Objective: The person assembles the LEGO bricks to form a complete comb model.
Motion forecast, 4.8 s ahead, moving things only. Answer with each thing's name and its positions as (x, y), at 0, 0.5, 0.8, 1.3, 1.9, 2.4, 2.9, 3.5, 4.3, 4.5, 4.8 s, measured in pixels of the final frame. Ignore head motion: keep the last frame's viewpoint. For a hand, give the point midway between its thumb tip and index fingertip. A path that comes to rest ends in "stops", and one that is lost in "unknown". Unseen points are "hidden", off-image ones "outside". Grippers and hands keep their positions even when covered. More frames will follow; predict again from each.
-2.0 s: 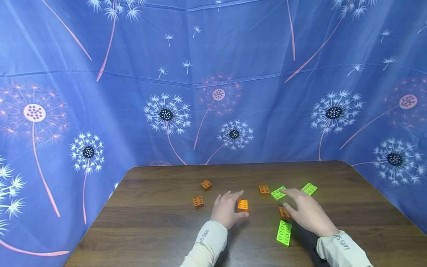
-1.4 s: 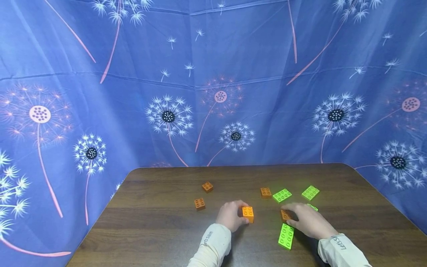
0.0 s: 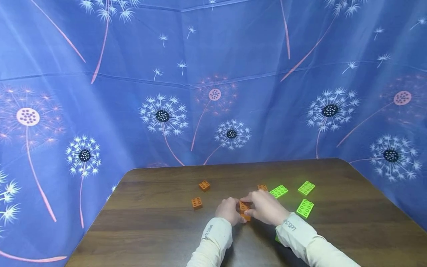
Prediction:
orange square brick: (197, 202) (197, 202) (197, 202) (197, 202) (197, 202) (197, 202) (197, 202) (210, 199) (229, 195) (239, 198) (244, 200)
lime green flat brick: (278, 238) (278, 238) (282, 232) (256, 204) (249, 203) (248, 202) (250, 203) (250, 204) (249, 204) (250, 204) (253, 204)
left hand: (248, 217) (248, 218) (248, 216) (248, 216) (248, 218) (248, 217) (247, 218) (209, 203) (233, 199) (244, 203) (249, 205)
right hand: (248, 210) (255, 206) (287, 228) (258, 207) (250, 206) (250, 207) (248, 209) (248, 210) stops

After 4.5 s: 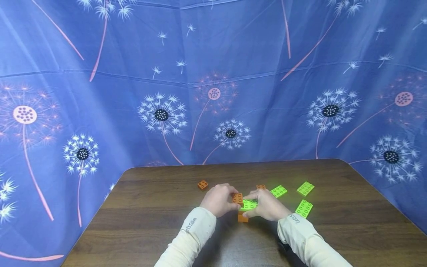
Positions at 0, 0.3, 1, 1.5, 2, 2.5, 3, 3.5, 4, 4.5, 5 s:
orange square brick: (238, 199) (243, 200) (246, 202) (244, 202) (244, 202) (243, 202) (243, 202) (244, 202) (243, 206) stops
lime green flat brick: (304, 208) (304, 208) (304, 208) (304, 208) (304, 208) (302, 212) (297, 211) (274, 199) (250, 197) stops
left hand: (243, 203) (247, 205) (247, 208) (251, 207) (251, 208) stops
right hand: (247, 211) (248, 213) (248, 214) (247, 213) (265, 207) (305, 210) (299, 215) (272, 202) (247, 200) stops

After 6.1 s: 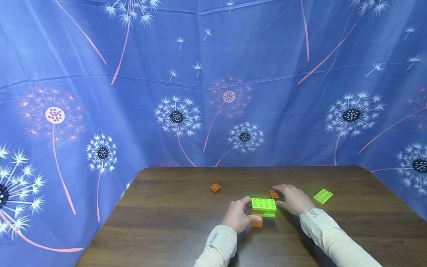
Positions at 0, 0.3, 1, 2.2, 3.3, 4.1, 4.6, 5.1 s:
orange square brick: (274, 194) (274, 191) (258, 197) (258, 201) (258, 200) (258, 200) (258, 203) (257, 204)
lime green flat brick: (297, 196) (297, 196) (297, 196) (297, 196) (290, 199) (281, 186) (264, 195) (264, 196)
right hand: (280, 198) (279, 193) (261, 198) (260, 203) (295, 201) (284, 187) (264, 196) (261, 198)

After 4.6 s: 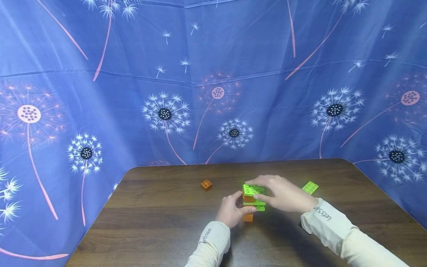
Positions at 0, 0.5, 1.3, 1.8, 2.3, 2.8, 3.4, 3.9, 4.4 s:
orange square brick: (206, 185) (206, 185) (206, 185) (206, 185) (211, 185) (216, 191) (246, 183) (251, 188) (249, 189)
left hand: (258, 205) (258, 205) (258, 205) (253, 206) (214, 186) (218, 193) (252, 184) (257, 190) (257, 191)
right hand: (255, 191) (252, 194) (253, 196) (252, 197) (253, 198) stops

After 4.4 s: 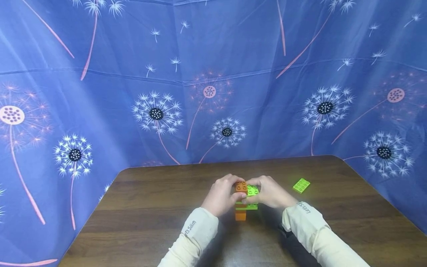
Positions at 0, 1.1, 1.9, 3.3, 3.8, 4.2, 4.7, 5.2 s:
orange square brick: (240, 212) (240, 212) (240, 212) (240, 212) (240, 212) (240, 212) (240, 212) (242, 203)
lime green flat brick: (249, 208) (249, 208) (249, 208) (249, 208) (249, 208) (249, 208) (249, 208) (249, 199)
lime green flat brick: (248, 202) (248, 202) (248, 202) (248, 202) (248, 202) (248, 202) (248, 202) (250, 194)
lime green flat brick: (301, 185) (297, 187) (294, 188) (245, 183) (245, 184) (245, 183) (246, 184) (246, 177)
right hand: (246, 199) (300, 186) (297, 189) (245, 186) (246, 187) (247, 187) (247, 187) (248, 181)

